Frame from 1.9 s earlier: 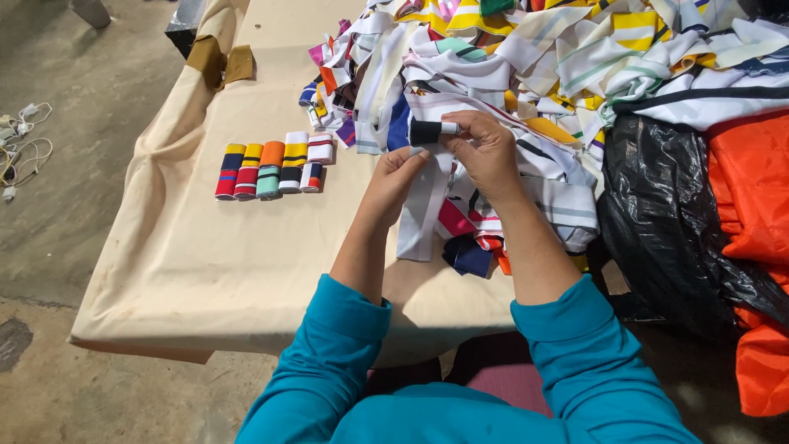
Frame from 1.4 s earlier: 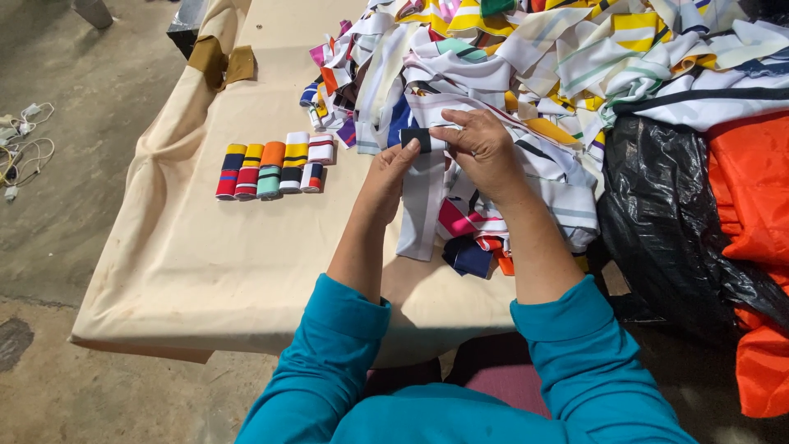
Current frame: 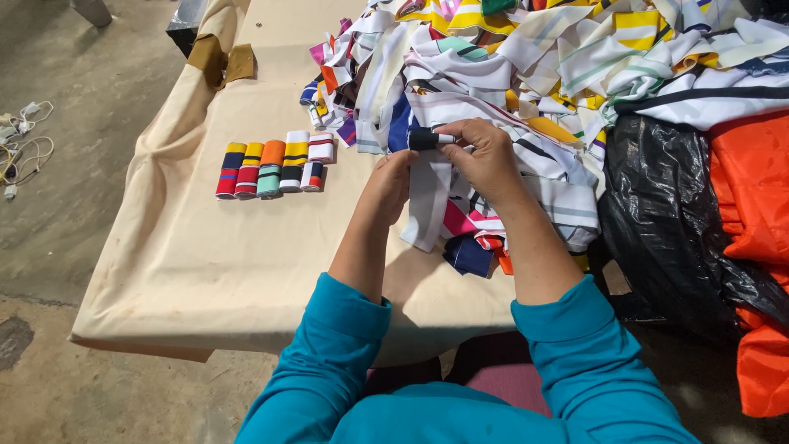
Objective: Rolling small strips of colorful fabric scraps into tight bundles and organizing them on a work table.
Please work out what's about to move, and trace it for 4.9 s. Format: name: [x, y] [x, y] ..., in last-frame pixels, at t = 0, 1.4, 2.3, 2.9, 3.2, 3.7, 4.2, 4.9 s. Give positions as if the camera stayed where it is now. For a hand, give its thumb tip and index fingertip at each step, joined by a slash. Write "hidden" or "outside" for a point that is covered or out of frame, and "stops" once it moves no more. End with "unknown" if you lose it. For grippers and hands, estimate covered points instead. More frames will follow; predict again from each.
left hand: [420, 154]/[425, 158] [433, 156]/[440, 151] [411, 140]/[429, 147] [431, 154]/[436, 143] [431, 154]/[435, 141] [417, 147]/[426, 152] [420, 149]/[427, 155] [431, 162]/[434, 157]

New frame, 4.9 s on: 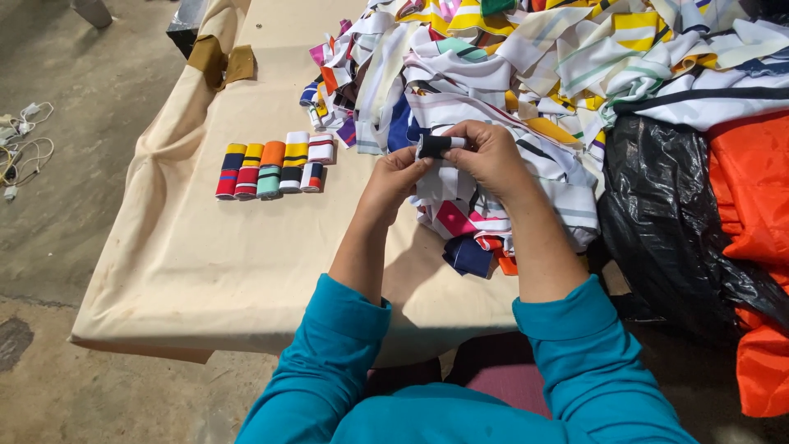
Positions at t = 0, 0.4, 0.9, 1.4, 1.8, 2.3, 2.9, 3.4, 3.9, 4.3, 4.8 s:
black and white fabric strip: [436, 148] [428, 153] [424, 160] [426, 155] [432, 150] [433, 152] [430, 156] [426, 140] [428, 139] [434, 147] [438, 153]
left hand: [431, 162]/[434, 157] [419, 155]/[429, 159] [417, 153]/[424, 157] [417, 153]/[426, 156] [431, 160]/[437, 156] [430, 166]/[431, 140] [418, 154]/[409, 125] [418, 148]/[408, 112] [421, 149]/[407, 112] [430, 152]/[433, 138] [429, 152]/[438, 154]
right hand: [442, 156]/[439, 138] [448, 151]/[429, 135] [437, 160]/[421, 140] [433, 156]/[421, 139] [440, 143]/[436, 116] [445, 152]/[433, 139] [449, 160]/[423, 146] [443, 137]/[437, 109] [442, 136]/[435, 127] [446, 133]/[443, 128] [448, 135]/[442, 124]

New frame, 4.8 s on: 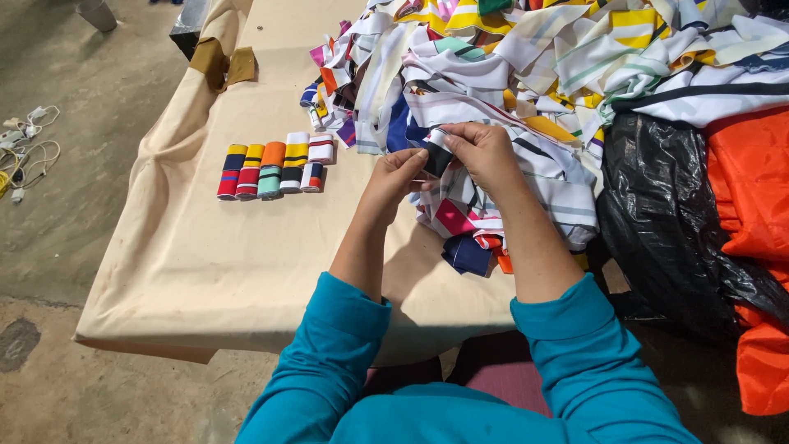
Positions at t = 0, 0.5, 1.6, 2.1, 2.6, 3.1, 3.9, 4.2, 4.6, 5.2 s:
black and white fabric strip: [436, 153] [430, 163] [213, 167] [225, 156] [232, 154] [226, 151] [226, 212] [230, 211] [229, 210] [214, 183]
left hand: [427, 152]/[437, 154] [430, 164]/[430, 158] [216, 170]/[210, 158] [226, 159]/[223, 152] [232, 156]/[228, 148] [223, 152]/[223, 144] [224, 215]/[207, 197] [226, 214]/[207, 196] [222, 212]/[205, 195] [210, 185]/[195, 171]
right hand: [445, 135]/[440, 124] [436, 145]/[428, 134] [429, 137]/[425, 121] [429, 136]/[425, 122] [430, 137]/[426, 123] [430, 138]/[426, 124] [436, 138]/[430, 124] stops

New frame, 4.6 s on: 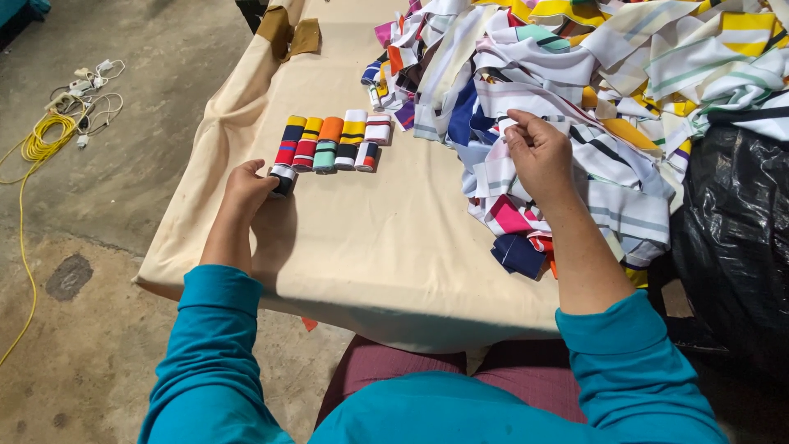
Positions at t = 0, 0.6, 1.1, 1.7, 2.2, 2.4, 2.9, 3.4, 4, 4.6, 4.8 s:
black and white fabric strip: [282, 180] [271, 152] [283, 181] stops
left hand: [275, 181]/[261, 162] [268, 153]/[254, 138] [279, 180]/[266, 163] [271, 178]/[259, 161] [275, 179]/[264, 163] [274, 176]/[267, 170] [280, 198]/[277, 180] [281, 198]/[276, 180] [302, 173]/[296, 154] [474, 141]/[480, 125] [378, 137]/[379, 115]
right hand: [512, 130]/[507, 115] [512, 130]/[507, 115] [511, 131]/[507, 115] [511, 132]/[507, 115] [510, 131]/[507, 114] [510, 130]/[506, 115] [509, 131]/[505, 116] [509, 131]/[504, 117] [526, 119]/[521, 103] [520, 141]/[529, 113] [519, 139]/[527, 113]

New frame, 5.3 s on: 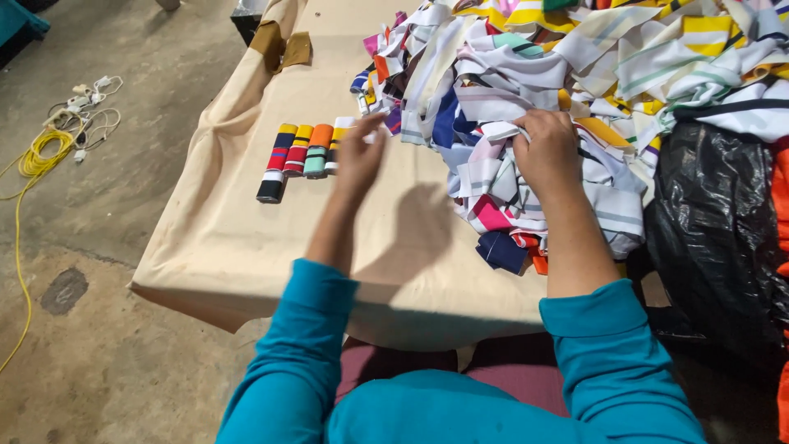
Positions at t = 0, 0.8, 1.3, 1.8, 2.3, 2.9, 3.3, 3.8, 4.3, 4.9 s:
white fabric strip with red stripe: [491, 104] [493, 108] [461, 159] [452, 210] [463, 217] [455, 210] [463, 182] [473, 180] [466, 180] [475, 176]
left hand: [383, 129]/[386, 111] [453, 141]/[462, 133] [435, 119]/[471, 113] [424, 116]/[433, 100] [465, 168]/[482, 154] [435, 131]/[448, 128] [430, 121]/[454, 100] [485, 135]/[494, 118] [482, 135]/[484, 140] [482, 178]/[496, 172]
right hand: [520, 133]/[515, 121] [523, 102]/[528, 103] [458, 157]/[458, 163] [475, 249]/[474, 259] [474, 170]/[463, 126] [462, 175]/[442, 122] [482, 146]/[471, 119] [497, 119]/[500, 136] [511, 116]/[504, 102] [500, 127]/[491, 118]

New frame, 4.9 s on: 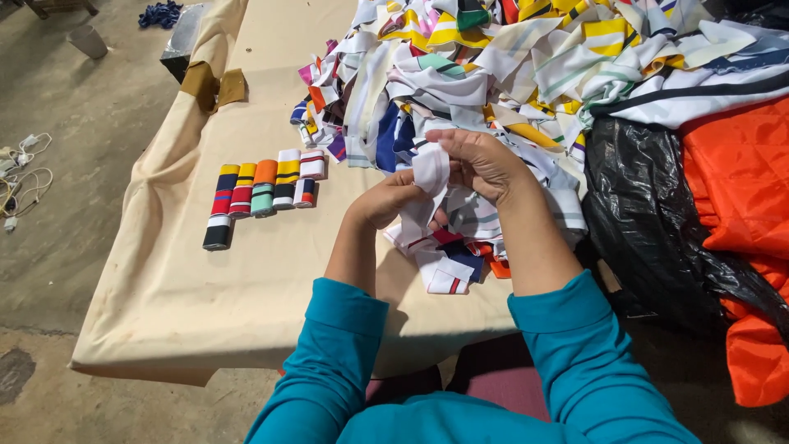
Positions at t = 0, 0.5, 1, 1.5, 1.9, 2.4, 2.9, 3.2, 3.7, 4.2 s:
white fabric strip with red stripe: [423, 197] [427, 198] [416, 212] [415, 214] [420, 214] [420, 217] [422, 214] stops
left hand: [430, 197]/[443, 189] [432, 181]/[438, 191] [420, 158]/[434, 168] [414, 157]/[424, 171] [427, 168]/[432, 170] [434, 173]/[435, 180] [423, 171]/[428, 179] [423, 156]/[434, 165] [428, 172]/[436, 180] [425, 164]/[430, 176]
right hand: [439, 145]/[429, 136] [448, 134]/[449, 110] [424, 170]/[421, 158] [432, 168]/[418, 158] [431, 156]/[423, 146] [430, 166]/[422, 157] [436, 154]/[428, 132] [436, 151]/[433, 146] [442, 143]/[444, 141] [437, 148]/[435, 140]

